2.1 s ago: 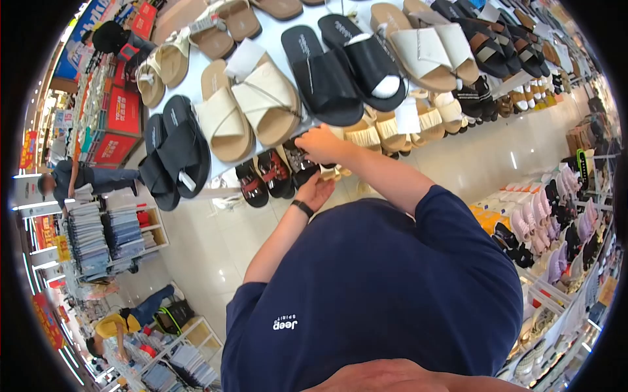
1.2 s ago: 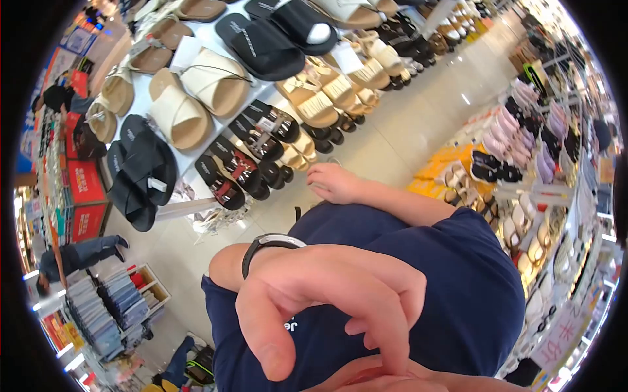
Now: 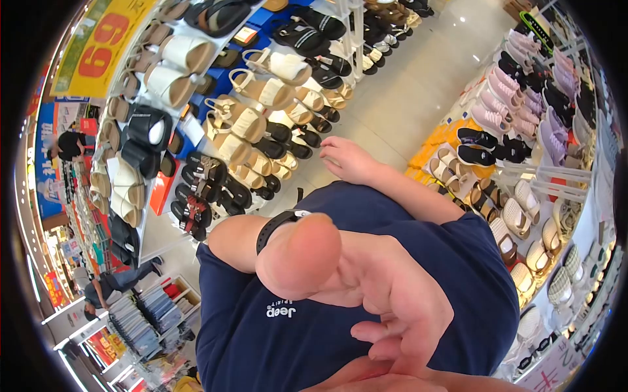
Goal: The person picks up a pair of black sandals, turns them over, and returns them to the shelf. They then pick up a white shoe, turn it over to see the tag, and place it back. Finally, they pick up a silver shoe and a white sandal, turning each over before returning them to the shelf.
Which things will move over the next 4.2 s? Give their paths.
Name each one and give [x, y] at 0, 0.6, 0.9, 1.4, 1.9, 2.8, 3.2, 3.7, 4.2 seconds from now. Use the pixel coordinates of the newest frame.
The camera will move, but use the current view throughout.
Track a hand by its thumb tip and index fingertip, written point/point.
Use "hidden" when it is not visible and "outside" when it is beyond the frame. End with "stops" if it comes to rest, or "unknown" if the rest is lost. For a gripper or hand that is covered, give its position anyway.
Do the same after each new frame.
left hand: [209, 177]/[384, 378] [447, 54]/[539, 204] [416, 83]/[422, 68] [403, 79]/[399, 45] [349, 35]/[343, 29] [338, 21]/[336, 29] [324, 46]/[330, 50] [322, 52]/[327, 59] [328, 52]/[334, 57]
right hand: [327, 162]/[325, 156] [380, 141]/[375, 136] [420, 101]/[402, 104] [422, 12]/[388, 13] outside [322, 8]/[318, 11] [319, 24]/[312, 19] [311, 30]/[308, 28] [313, 30]/[313, 31]

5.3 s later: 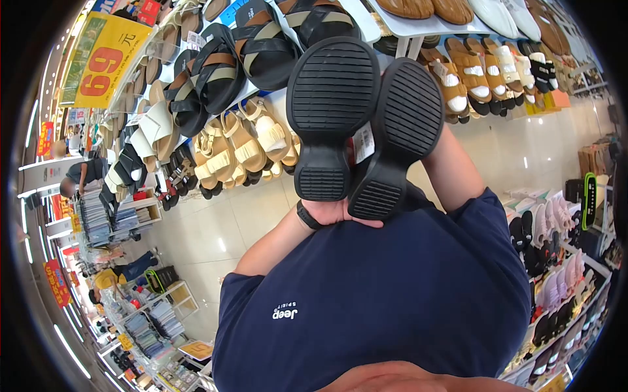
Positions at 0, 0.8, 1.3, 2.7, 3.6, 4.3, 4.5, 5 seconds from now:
black sandal with silver stripes: [330, 118] [332, 124] [327, 123] [345, 120] [359, 116] [357, 126] [355, 132] [373, 142]
black sandal with silver stripes and price tag: [397, 135] [396, 141] [393, 138] [407, 133] [420, 138] [417, 146] [415, 151] [429, 170]

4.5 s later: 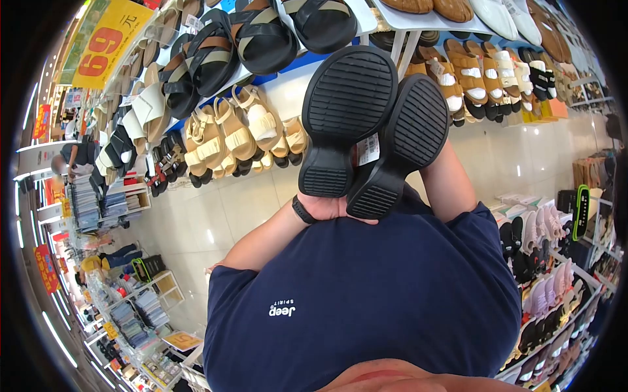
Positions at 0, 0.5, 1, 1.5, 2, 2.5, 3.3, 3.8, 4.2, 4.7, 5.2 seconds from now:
black sandal with silver stripes: [343, 120] [363, 133] [314, 171] [218, 214] [216, 210] [216, 206] [216, 207] [236, 198] [215, 208] [227, 202] [224, 208]
black sandal with silver stripes and price tag: [405, 143] [416, 166] [370, 211] [245, 203] [244, 203] [243, 199] [243, 199] [269, 197] [248, 207] [262, 203] [291, 204]
left hand: [332, 148]/[374, 158] [333, 150]/[379, 172] [278, 179]/[318, 197] [245, 225]/[248, 205] [237, 214]/[247, 200] [236, 211]/[246, 199] [238, 207]/[248, 199] [253, 197]/[252, 185] [230, 203]/[232, 189] [231, 200]/[243, 184] [203, 198]/[241, 186]
right hand: [423, 94]/[404, 85] [444, 121]/[435, 108] [363, 125]/[348, 118] [225, 241]/[238, 237] [223, 240]/[231, 236] [221, 236]/[228, 234] [221, 237]/[226, 235] [234, 243]/[225, 242] [260, 199]/[261, 173] [260, 196]/[262, 185] [297, 181]/[279, 181]

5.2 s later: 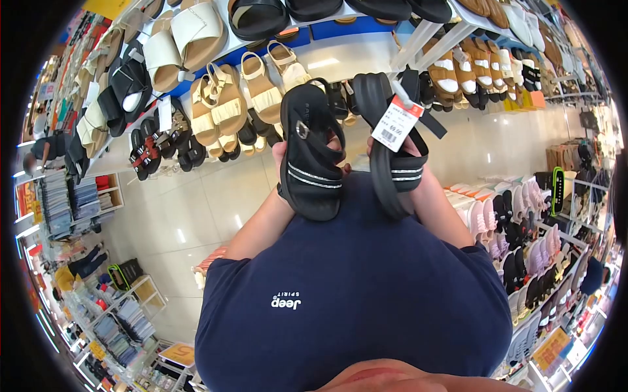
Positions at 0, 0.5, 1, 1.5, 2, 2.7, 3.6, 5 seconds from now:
black sandal with silver stripes: [311, 152] [308, 160] [305, 164] [320, 154] [331, 154] [336, 157] [371, 109] [428, 112]
black sandal with silver stripes and price tag: [391, 149] [387, 160] [385, 159] [393, 153] [391, 155] [395, 156] [444, 119] [483, 112]
left hand: [280, 140]/[337, 126] [272, 144]/[334, 133] [295, 149]/[327, 153] [296, 155]/[339, 124] [306, 152]/[352, 144] [318, 153]/[353, 140] [386, 110]/[386, 119] [430, 114]/[443, 130]
right hand: [401, 124]/[375, 126] [398, 141]/[370, 149] [397, 138]/[367, 150] [400, 134]/[372, 141] [401, 133]/[376, 141] [406, 133]/[379, 143] [447, 104]/[426, 115] [484, 103]/[473, 124]

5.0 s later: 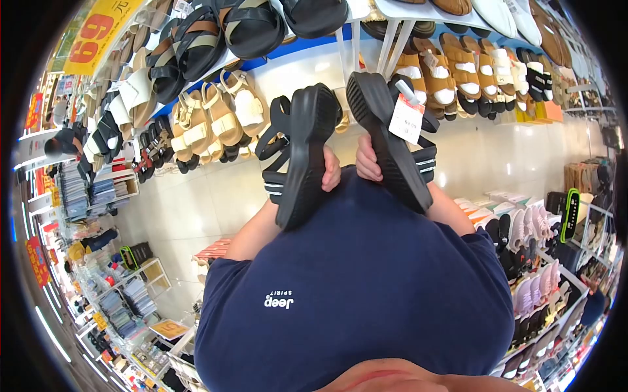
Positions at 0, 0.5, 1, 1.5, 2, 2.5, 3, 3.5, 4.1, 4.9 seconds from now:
black sandal with silver stripes: [302, 154] [320, 158] [310, 154] [286, 152] [289, 163] [295, 183] [302, 185] [293, 184] [286, 180] [277, 143]
black sandal with silver stripes and price tag: [394, 143] [386, 145] [374, 155] [369, 137] [378, 133] [386, 174] [385, 174] [375, 178] [365, 172] [349, 130]
left hand: [302, 157]/[326, 171] [312, 129]/[344, 173] [324, 128]/[343, 159] [302, 151]/[305, 168] [292, 150]/[307, 177] [297, 180]/[311, 186] [318, 179]/[333, 175] [313, 159]/[320, 185] [297, 163]/[311, 183] [261, 140]/[278, 134]
right hand: [396, 130]/[378, 160] [382, 135]/[366, 159] [378, 129]/[344, 159] [369, 124]/[361, 132] [380, 125]/[381, 132] [403, 162]/[411, 128] [402, 166]/[407, 128] [395, 170]/[396, 133] [380, 149]/[381, 125] [362, 115]/[354, 124]

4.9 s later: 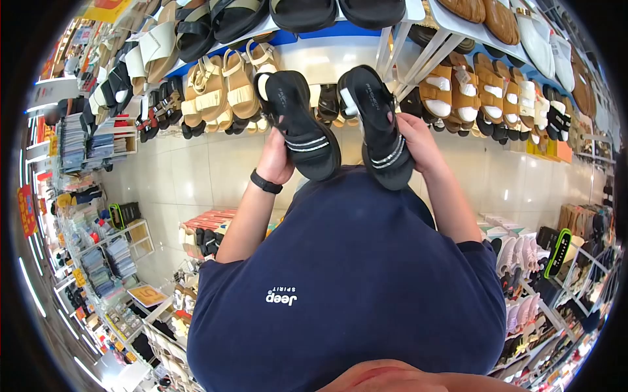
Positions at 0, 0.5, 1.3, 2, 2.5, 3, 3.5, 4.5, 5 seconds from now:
black sandal with silver stripes: [299, 125] [322, 133] [314, 109] [312, 78] [311, 76] [312, 70] stops
black sandal with silver stripes and price tag: [377, 127] [366, 137] [357, 110] [345, 76] [343, 72] [344, 67] stops
left hand: [283, 119]/[300, 116] [301, 147]/[310, 124] [310, 135]/[302, 116] [303, 95]/[302, 89] [302, 86]/[302, 83] [309, 112]/[315, 113] [366, 146]/[370, 155] [354, 159]/[345, 176] [353, 145]/[351, 157]
right hand: [393, 116]/[382, 123] [384, 137]/[372, 128] [373, 138]/[368, 117] [354, 89]/[351, 85] [353, 82]/[352, 82] [364, 116]/[358, 120] [350, 150]/[341, 161] [328, 172]/[330, 178] [372, 197]/[376, 181]

